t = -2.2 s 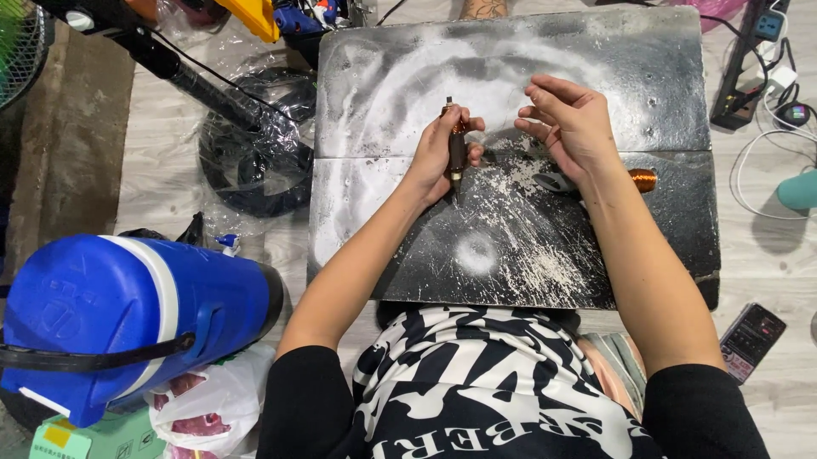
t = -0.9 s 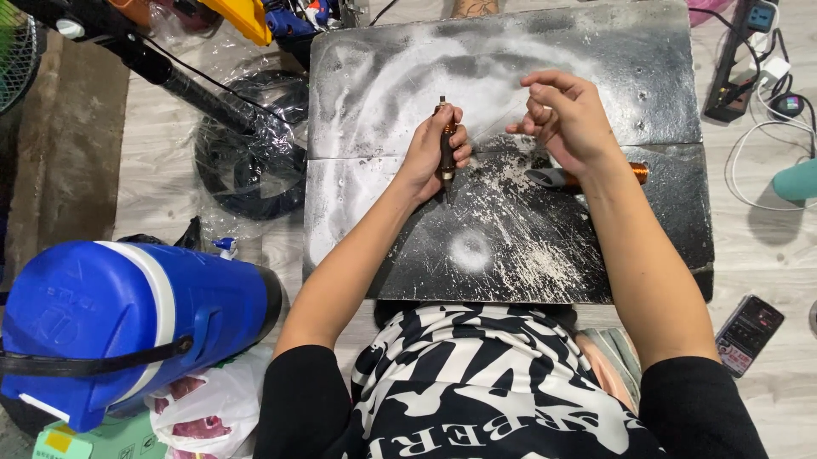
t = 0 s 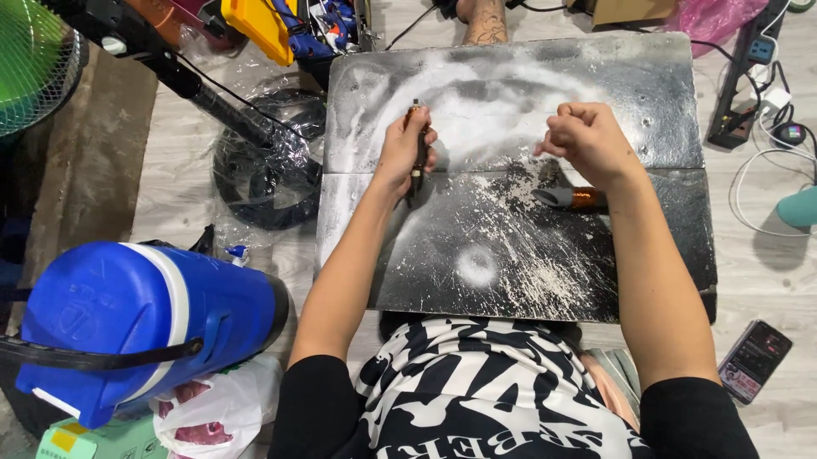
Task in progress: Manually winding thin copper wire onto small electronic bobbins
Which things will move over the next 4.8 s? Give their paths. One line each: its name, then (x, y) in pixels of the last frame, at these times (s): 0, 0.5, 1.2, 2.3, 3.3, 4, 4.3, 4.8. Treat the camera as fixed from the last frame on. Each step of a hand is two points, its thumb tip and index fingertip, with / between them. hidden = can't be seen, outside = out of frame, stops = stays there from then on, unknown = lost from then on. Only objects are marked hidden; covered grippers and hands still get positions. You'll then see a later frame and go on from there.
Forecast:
small dark bobbin with copper winding: (420, 145) (391, 125) (437, 133) (459, 134) (467, 148) (475, 141) stops
left hand: (423, 106)/(425, 124) (390, 87)/(395, 105) (460, 127)/(454, 140) (480, 147)/(473, 122) (488, 163)/(470, 139) (470, 130)/(482, 131) (487, 154)/(485, 137) (474, 137)/(481, 132)
right hand: (547, 119)/(576, 136) (543, 105)/(568, 134) (481, 144)/(482, 120) (496, 136)/(494, 136) (497, 148)/(491, 133) (493, 137)/(489, 125) (496, 141)/(489, 126) (499, 134)/(489, 119)

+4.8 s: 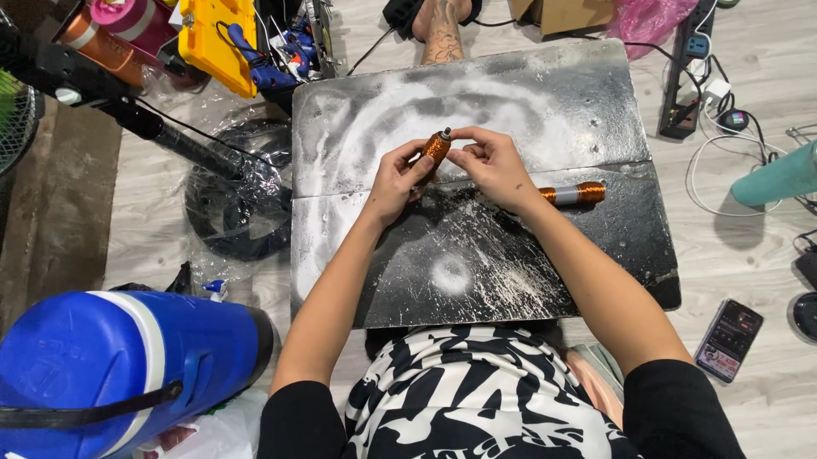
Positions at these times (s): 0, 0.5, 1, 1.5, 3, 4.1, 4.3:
small dark bobbin with copper winding: (433, 154) (430, 156) (437, 154) (442, 153) (432, 161) (421, 155) (423, 168)
left hand: (432, 155)/(439, 148) (441, 169)/(432, 153) (438, 163)/(441, 152) (444, 170)/(444, 150) (434, 168)/(431, 159) (424, 161)/(421, 153) (425, 174)/(428, 166)
right hand: (453, 150)/(442, 137) (449, 155)/(439, 141) (446, 156)/(441, 134) (457, 161)/(454, 133) (458, 171)/(453, 168) (458, 175)/(453, 175) (453, 173)/(446, 171)

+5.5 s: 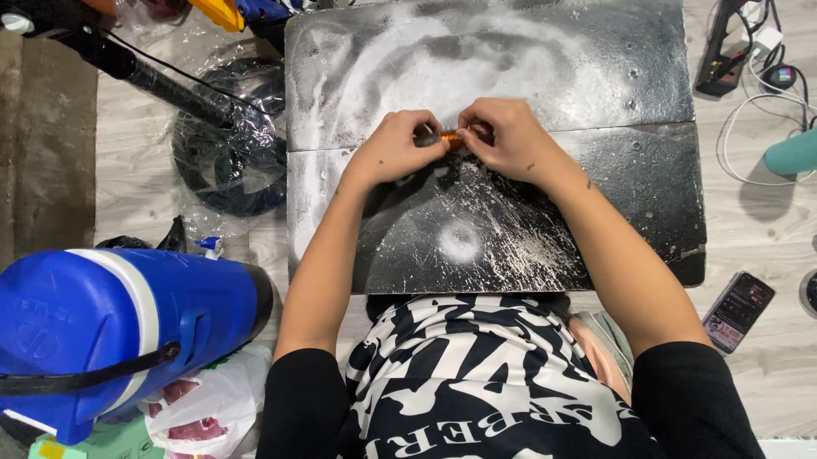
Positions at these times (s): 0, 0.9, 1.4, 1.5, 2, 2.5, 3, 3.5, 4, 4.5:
small dark bobbin with copper winding: (437, 139) (405, 89) (223, 54) (224, 54) (370, 65) (419, 113) (425, 115) (427, 135) (425, 105) (423, 151)
grey tube spool wound with copper wire: hidden (508, 175) (568, 98) (568, 96) (547, 199) stops
left hand: (447, 147)/(438, 142) (428, 89)/(422, 81) (240, 36)/(250, 50) (242, 30)/(254, 54) (404, 74)/(382, 66) (440, 132)/(426, 116) (432, 132)/(430, 123) (435, 159)/(435, 150) (435, 123)/(427, 123) (426, 172)/(432, 160)
right hand: (466, 131)/(462, 129) (507, 191)/(500, 148) (574, 110)/(561, 86) (569, 112)/(563, 84) (425, 102)/(422, 63) (456, 101)/(453, 98) (454, 114)/(460, 114) (462, 111)/(460, 113) (456, 125)/(462, 132) (458, 119)/(457, 115)

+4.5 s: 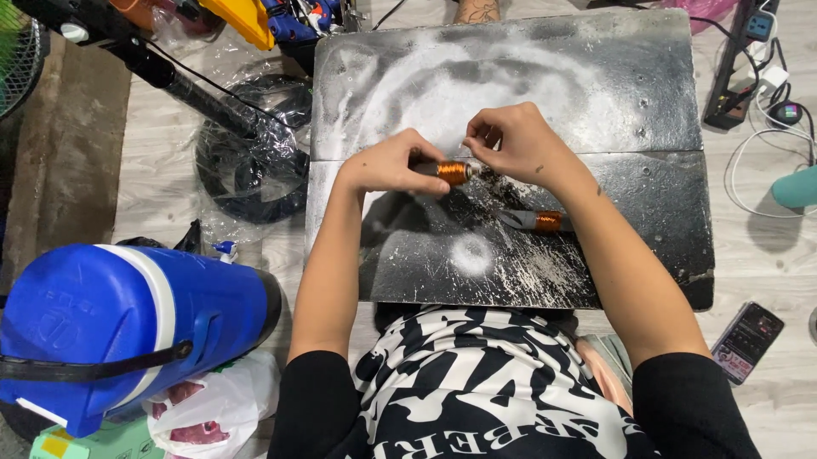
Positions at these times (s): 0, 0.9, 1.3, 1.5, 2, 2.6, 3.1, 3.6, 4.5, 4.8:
small dark bobbin with copper winding: (440, 171) (432, 134) (428, 139) (417, 142) (432, 143) (438, 167) (443, 171) (442, 151) (438, 129) (433, 137)
left hand: (442, 190)/(448, 180) (449, 154)/(441, 151) (440, 153)/(437, 156) (427, 148)/(427, 159) (443, 158)/(426, 165) (446, 180)/(448, 177) (456, 186)/(447, 184) (459, 172)/(455, 154) (462, 134)/(453, 134) (446, 116)/(454, 116)
right hand: (475, 141)/(474, 138) (468, 141)/(463, 139) (469, 153)/(467, 150) (470, 147)/(464, 145) (470, 153)/(467, 156) (466, 149)/(460, 149) (464, 154)/(462, 153) (466, 147)/(466, 145) (472, 126)/(465, 121) (478, 124)/(472, 118)

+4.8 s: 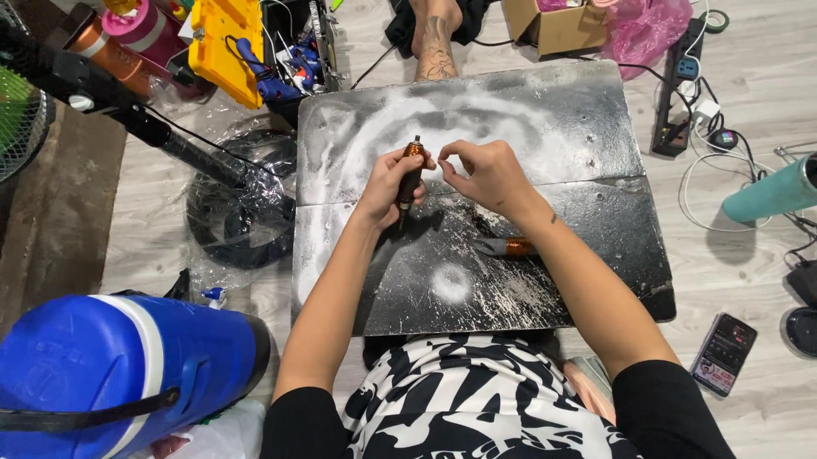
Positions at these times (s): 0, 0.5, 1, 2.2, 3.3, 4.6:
small dark bobbin with copper winding: (410, 175) (409, 170) (412, 164) (413, 163) (404, 164) (399, 157)
left hand: (420, 156)/(427, 155) (429, 165)/(426, 154) (435, 164)/(428, 155) (430, 168)/(428, 157) (425, 170)/(421, 155) (419, 163)/(415, 152)

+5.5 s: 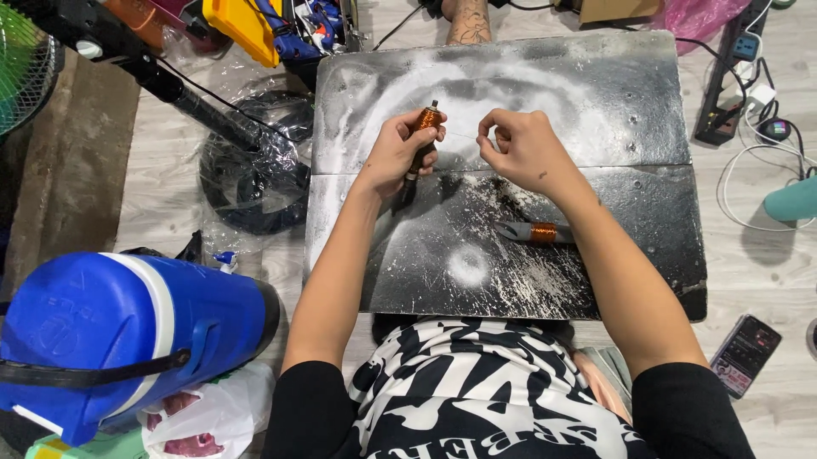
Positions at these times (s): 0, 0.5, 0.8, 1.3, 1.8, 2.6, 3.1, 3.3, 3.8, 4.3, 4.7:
small dark bobbin with copper winding: (423, 136) (430, 138) (439, 138) (444, 150) (454, 190) (438, 132) (437, 135) (434, 127) (434, 130) (422, 120) (433, 126)
left hand: (437, 128)/(442, 121) (445, 131)/(449, 123) (451, 142)/(456, 131) (454, 170)/(463, 132) (455, 210)/(457, 193) (450, 134)/(450, 133) (448, 137)/(451, 142) (441, 122)/(447, 133) (442, 122)/(443, 138) (429, 110)/(436, 127) (441, 117)/(444, 136)
right hand: (484, 141)/(486, 142) (484, 151)/(483, 146) (468, 151)/(466, 146) (472, 155)/(469, 155) (481, 158)/(477, 159) (480, 148)/(476, 150) (481, 152)/(477, 152) (478, 148)/(472, 144) (482, 134)/(480, 137) (484, 139)/(481, 127) (478, 134)/(469, 117)

